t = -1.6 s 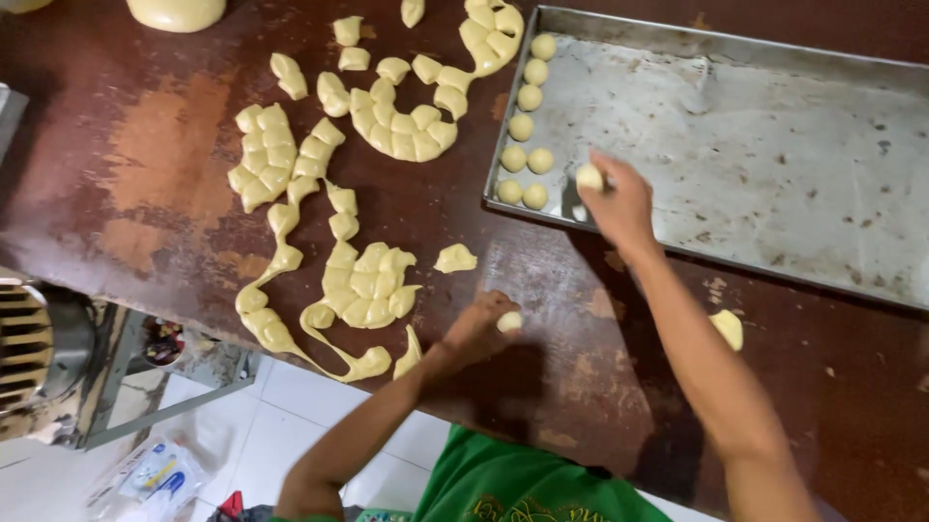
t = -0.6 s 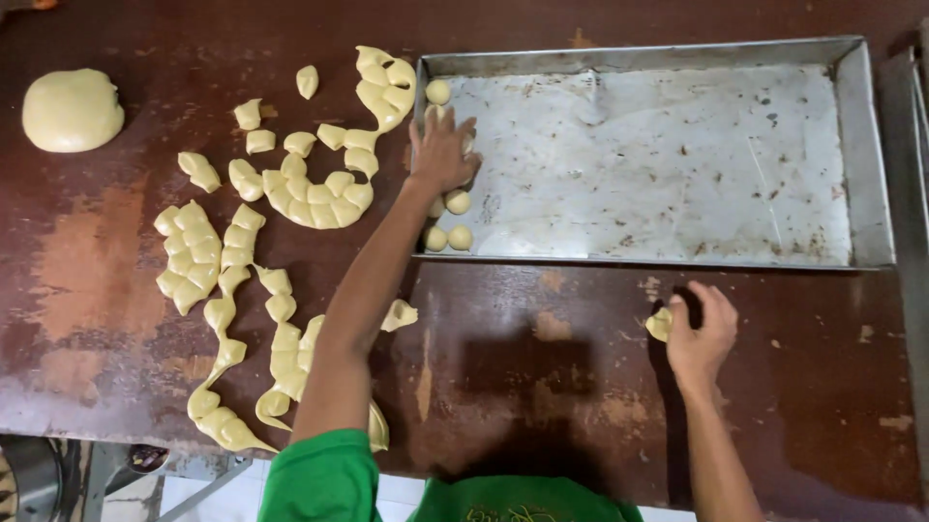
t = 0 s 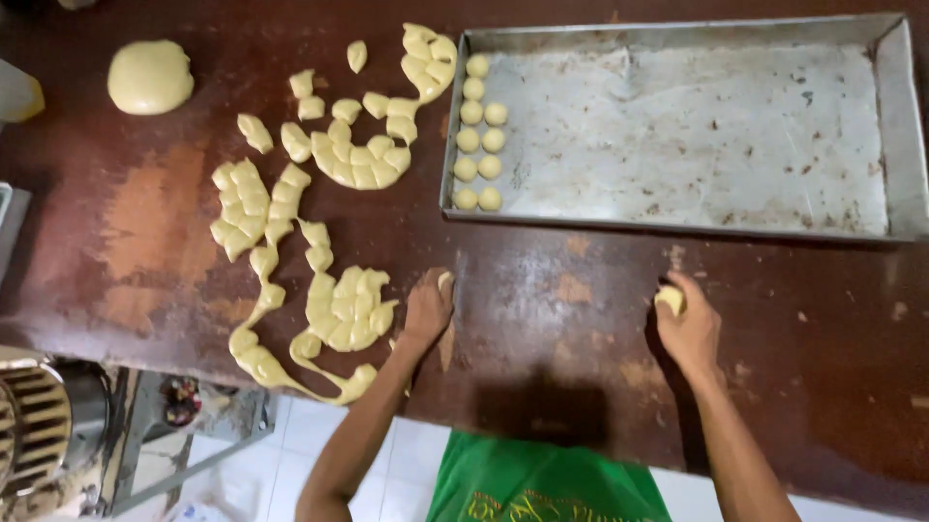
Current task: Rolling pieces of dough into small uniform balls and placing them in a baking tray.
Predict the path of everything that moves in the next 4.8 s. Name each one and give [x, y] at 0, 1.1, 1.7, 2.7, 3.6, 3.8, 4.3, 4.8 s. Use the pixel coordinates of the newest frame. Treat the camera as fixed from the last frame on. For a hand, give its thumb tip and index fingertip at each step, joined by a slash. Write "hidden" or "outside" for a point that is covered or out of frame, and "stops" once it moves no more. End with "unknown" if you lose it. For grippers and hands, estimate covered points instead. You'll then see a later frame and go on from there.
small dough piece: [669, 300] [678, 311] hidden [667, 334] hidden hidden [560, 139] [489, 82]
small dough piece: [444, 283] [504, 329] hidden [507, 321] hidden hidden [527, 275] [519, 267]
left hand: [449, 279]/[444, 274] [512, 336]/[522, 313] [559, 345]/[574, 328] [531, 325]/[530, 320] [537, 294]/[538, 285] [585, 332]/[587, 307] [534, 284]/[534, 257] [520, 281]/[526, 255]
right hand: [664, 301]/[665, 274] [638, 316]/[643, 297] [579, 321]/[590, 293] [656, 339]/[664, 321] [634, 279]/[634, 271] [602, 303]/[602, 291] [558, 148]/[557, 122] [488, 94]/[493, 74]

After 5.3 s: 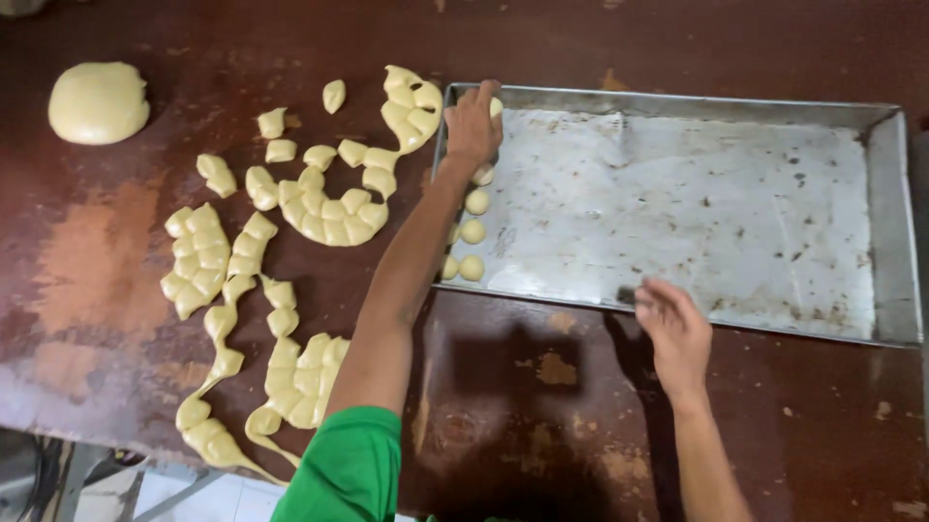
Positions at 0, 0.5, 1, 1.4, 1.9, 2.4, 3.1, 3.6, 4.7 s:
small dough piece: [493, 107] [490, 136] stops
small dough piece: [371, 462] [371, 462] [368, 464] [441, 450] [684, 408] [690, 412] [699, 418] hidden hidden
small dough piece: [331, 471] [332, 468] [334, 466] [352, 460] [588, 391] [552, 349] [491, 382] [465, 420] hidden
left hand: [501, 119]/[497, 91] [485, 150]/[470, 106] [312, 477]/[318, 471] [341, 485]/[343, 471] [601, 425]/[594, 412] [554, 376]/[546, 354] [503, 396]/[503, 370] [469, 474]/[479, 450] [539, 442]/[549, 416]
right hand: [642, 307]/[649, 284] [645, 376]/[650, 355] [365, 482]/[359, 441] [448, 454]/[439, 449] [678, 415]/[690, 415] [667, 387]/[675, 371] [578, 429]/[582, 401] [648, 484]/[649, 462] [573, 412]/[595, 393]

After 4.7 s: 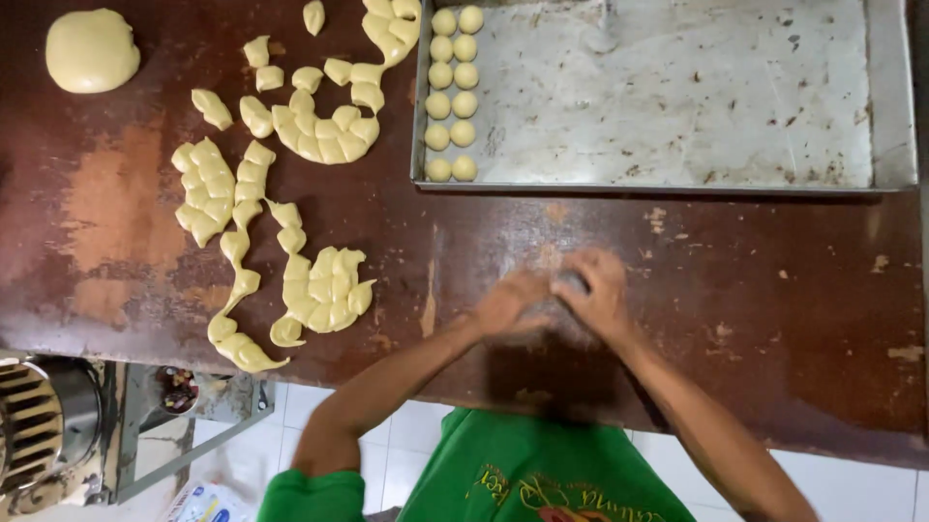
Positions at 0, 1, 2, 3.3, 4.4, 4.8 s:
small dough piece: hidden hidden [553, 191] [485, 131] stops
small dough piece: hidden [500, 284] [492, 287] [501, 170] [487, 167] [487, 167]
small dough piece: hidden hidden hidden hidden [354, 268] [441, 232]
left hand: [535, 318]/[543, 295] [521, 294]/[522, 276] [499, 296]/[500, 272] [497, 189]/[503, 172] [356, 273]/[349, 251] [448, 236]/[443, 231]
right hand: [562, 282]/[582, 263] [614, 273]/[621, 264] [543, 201]/[545, 176] [646, 279]/[665, 258] [629, 280]/[646, 255] [624, 273]/[636, 252]

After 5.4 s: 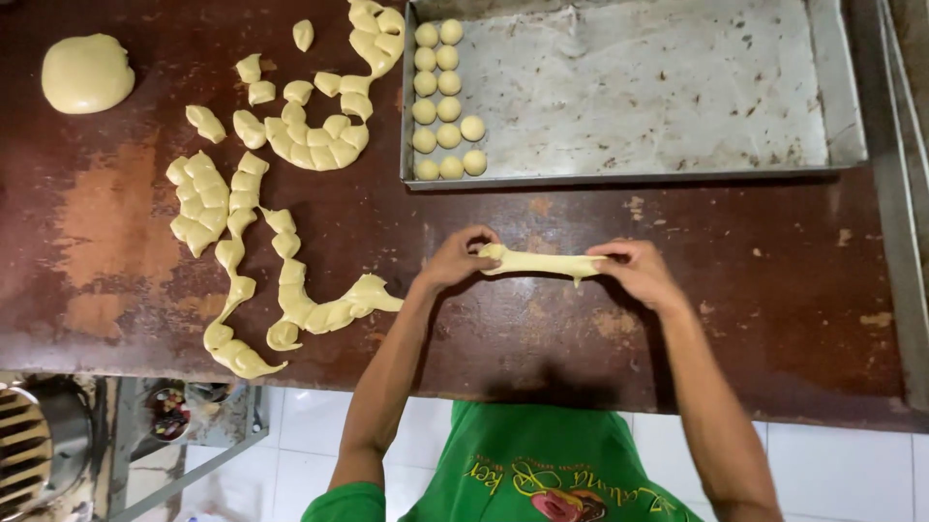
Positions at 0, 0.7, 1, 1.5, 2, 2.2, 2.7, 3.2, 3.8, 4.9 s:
small dough piece: [584, 267] [524, 244] [628, 229] [586, 302] [609, 272] hidden hidden hidden hidden [570, 265]
small dough piece: [493, 257] [501, 247] [463, 247] [476, 278] [476, 264] hidden hidden hidden hidden hidden
left hand: [499, 265]/[498, 247] [508, 252]/[506, 232] [457, 248]/[464, 243] [479, 294]/[500, 282] [480, 290]/[489, 288] [531, 273]/[530, 240] [536, 311]/[537, 279] [493, 300]/[497, 291] [532, 237]/[535, 226] [486, 238]/[491, 232]
right hand: [596, 264]/[591, 253] [528, 250]/[526, 241] [629, 234]/[621, 229] [597, 298]/[593, 296] [593, 297]/[596, 289] [552, 245]/[575, 220] [543, 285]/[556, 269] [590, 287]/[591, 278] [575, 227]/[584, 217] [559, 254]/[556, 246]

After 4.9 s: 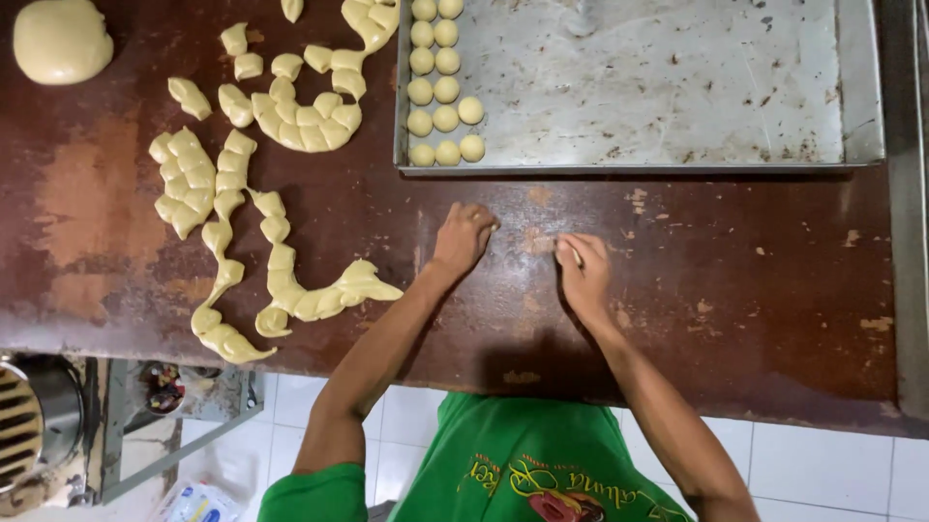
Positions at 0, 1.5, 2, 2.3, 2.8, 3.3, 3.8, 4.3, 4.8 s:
small dough piece: [576, 255] hidden [615, 255] [610, 261] [599, 270] [485, 71] [475, 78] [485, 83] [485, 83]
small dough piece: hidden hidden [466, 257] [469, 263] [475, 273] [475, 253] [468, 251] [460, 126] [482, 63]
left hand: [489, 226]/[495, 220] [502, 298]/[504, 283] [485, 268]/[480, 248] [504, 283]/[505, 278] [493, 310]/[491, 281] [490, 273]/[465, 232] [475, 266]/[476, 241] [470, 133]/[459, 102] [494, 69]/[489, 52]
right hand: [565, 243]/[563, 235] [595, 277]/[597, 272] [602, 251]/[612, 240] [571, 273]/[569, 266] [590, 280]/[593, 261] [480, 76]/[482, 52] [462, 92]/[477, 74] [621, 200]/[626, 182] [729, 270]/[728, 256]

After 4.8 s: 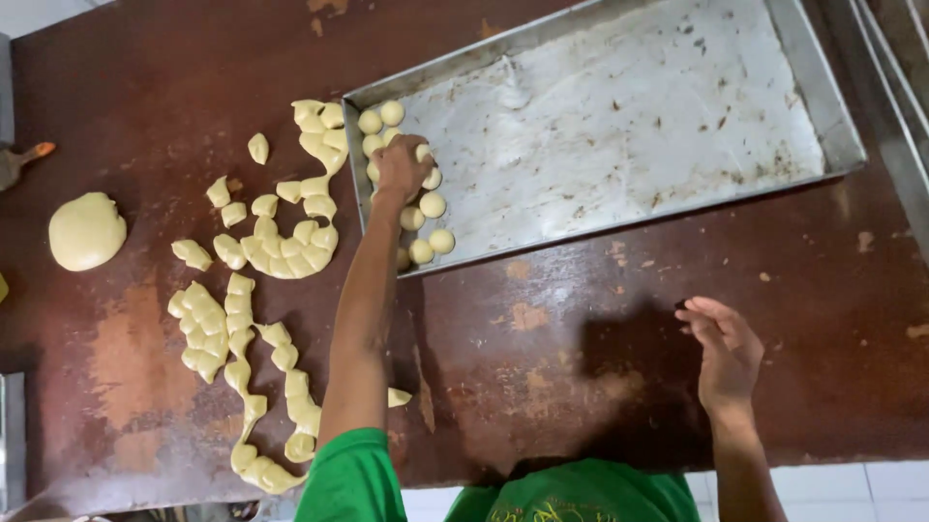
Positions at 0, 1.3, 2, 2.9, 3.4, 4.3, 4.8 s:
small dough piece: hidden [385, 342] [401, 289] [420, 294] stops
small dough piece: hidden [425, 362] [658, 327] [684, 310] hidden hidden [632, 314]
small dough piece: hidden hidden [562, 325] [471, 349] [498, 344] [484, 354] [476, 359]
left hand: [434, 157]/[426, 141] [379, 347]/[387, 329] [398, 294]/[390, 280] [476, 367]/[466, 347] [527, 367]/[546, 348] [515, 380]/[525, 365] [488, 363]/[492, 351]
right hand: [706, 317]/[701, 302] [423, 365]/[431, 354] [655, 327]/[664, 320] [691, 306]/[693, 306] [545, 332]/[552, 295] [580, 342]/[577, 329] [614, 324]/[620, 308]

